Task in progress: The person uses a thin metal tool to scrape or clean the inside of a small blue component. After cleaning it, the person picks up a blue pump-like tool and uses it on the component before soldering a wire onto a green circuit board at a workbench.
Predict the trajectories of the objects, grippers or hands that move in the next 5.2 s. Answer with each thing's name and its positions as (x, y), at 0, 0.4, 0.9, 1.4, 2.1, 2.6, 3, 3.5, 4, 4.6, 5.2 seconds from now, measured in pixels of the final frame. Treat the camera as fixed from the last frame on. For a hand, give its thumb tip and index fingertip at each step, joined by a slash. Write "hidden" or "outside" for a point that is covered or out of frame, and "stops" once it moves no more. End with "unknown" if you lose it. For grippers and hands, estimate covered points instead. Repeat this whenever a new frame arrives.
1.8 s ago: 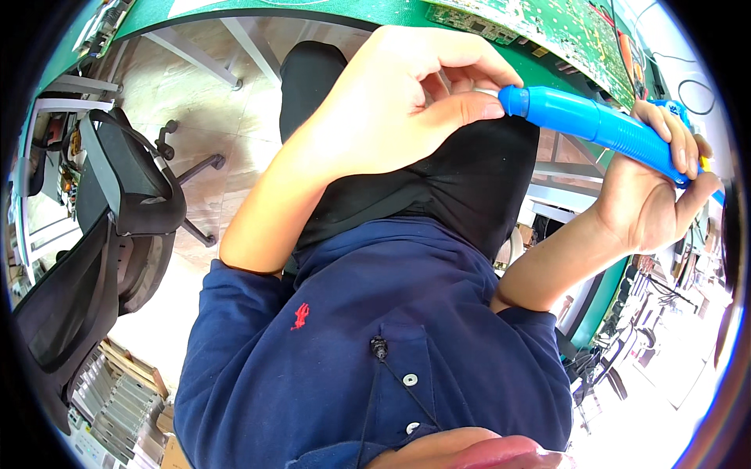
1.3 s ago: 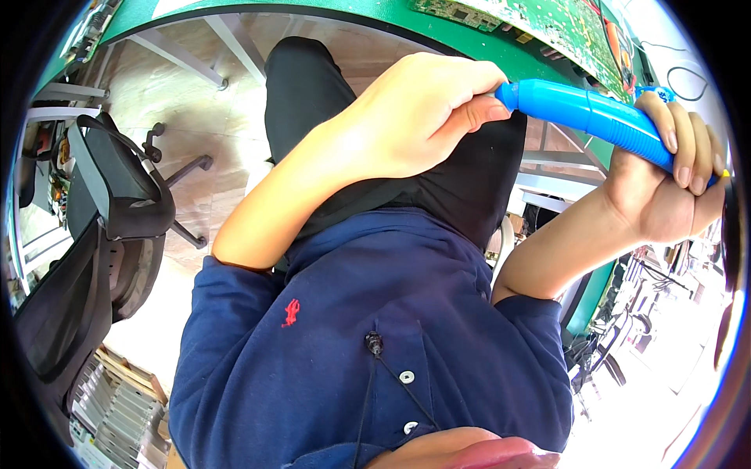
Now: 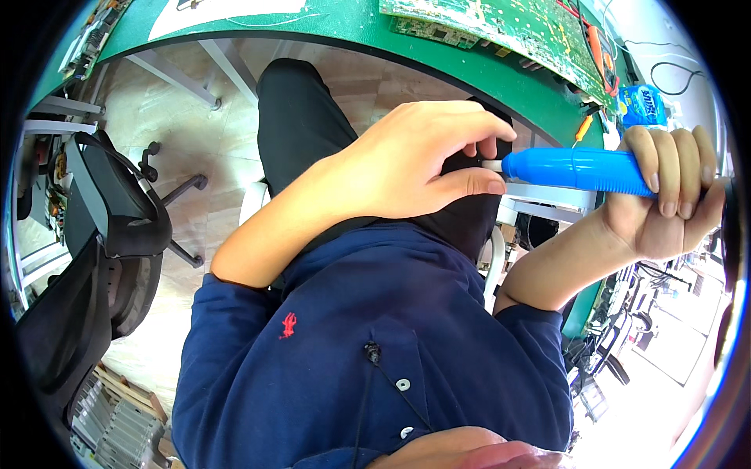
blue desoldering pump: (628, 172) (635, 102) (619, 100) (614, 98) (622, 155) (432, 72) (449, 133) (457, 151) (465, 184) (348, 71) (419, 176)
left hand: (490, 185)/(509, 138) (472, 153)/(491, 119) (474, 152)/(488, 129) (481, 149)/(492, 129) (520, 199)/(527, 115) (455, 88)/(465, 38) (485, 163)/(483, 129) (483, 166)/(491, 142) (497, 204)/(514, 174) outside (388, 84)/(379, 155)
right hand: (722, 192)/(706, 195) (647, 51)/(644, 83) (637, 55)/(637, 90) (630, 54)/(630, 81) (697, 247)/(679, 186) (452, 215)/(375, 139) (685, 173)/(537, 34) (577, 83)/(503, 111) (573, 157)/(504, 172) (460, 214)/(443, 152) (510, 326)/(497, 200)

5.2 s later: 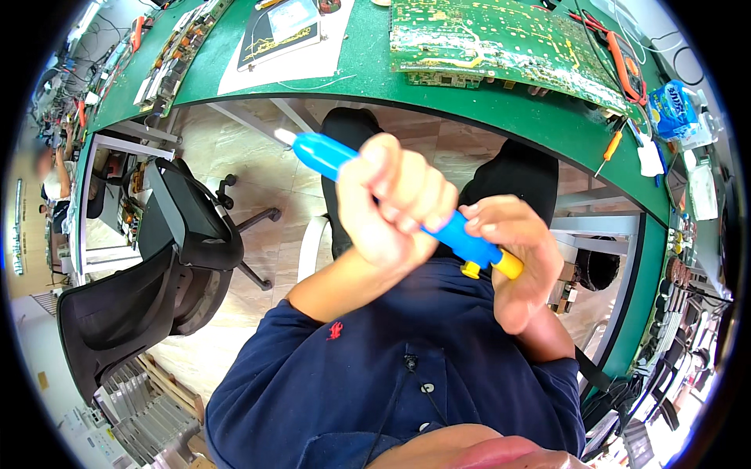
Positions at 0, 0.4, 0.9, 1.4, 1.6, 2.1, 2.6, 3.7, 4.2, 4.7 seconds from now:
blue desoldering pump: (405, 205) (365, 149) (298, 118) (189, 126) (196, 115) outside (328, 23) (327, 21) (317, 19) (317, 19)
left hand: (373, 139)/(376, 191) (294, 93)/(314, 108) (302, 126)/(319, 100) (218, 149)/(184, 127) (219, 154)/(172, 115) (313, 32)/(296, 1) (329, 49)/(332, 21) (338, 54)/(328, 20) (318, 101)/(316, 90) (294, 110)/(297, 86)
right hand: (501, 343)/(489, 224) (504, 241)/(508, 187) (460, 236)/(445, 185) (481, 204)/(472, 181) (474, 191)/(465, 173) (536, 168)/(534, 138) outside unknown

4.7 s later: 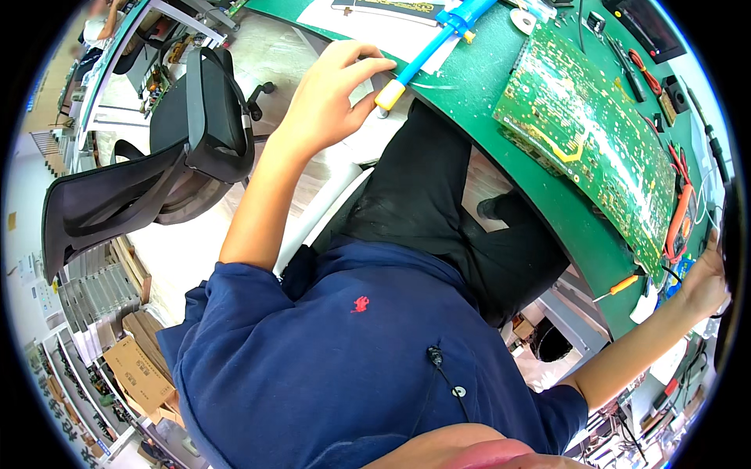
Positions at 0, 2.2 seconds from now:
thin solder wire: (422, 86) (480, 100)
left hand: (374, 85)/(391, 64) (439, 100)/(455, 86)

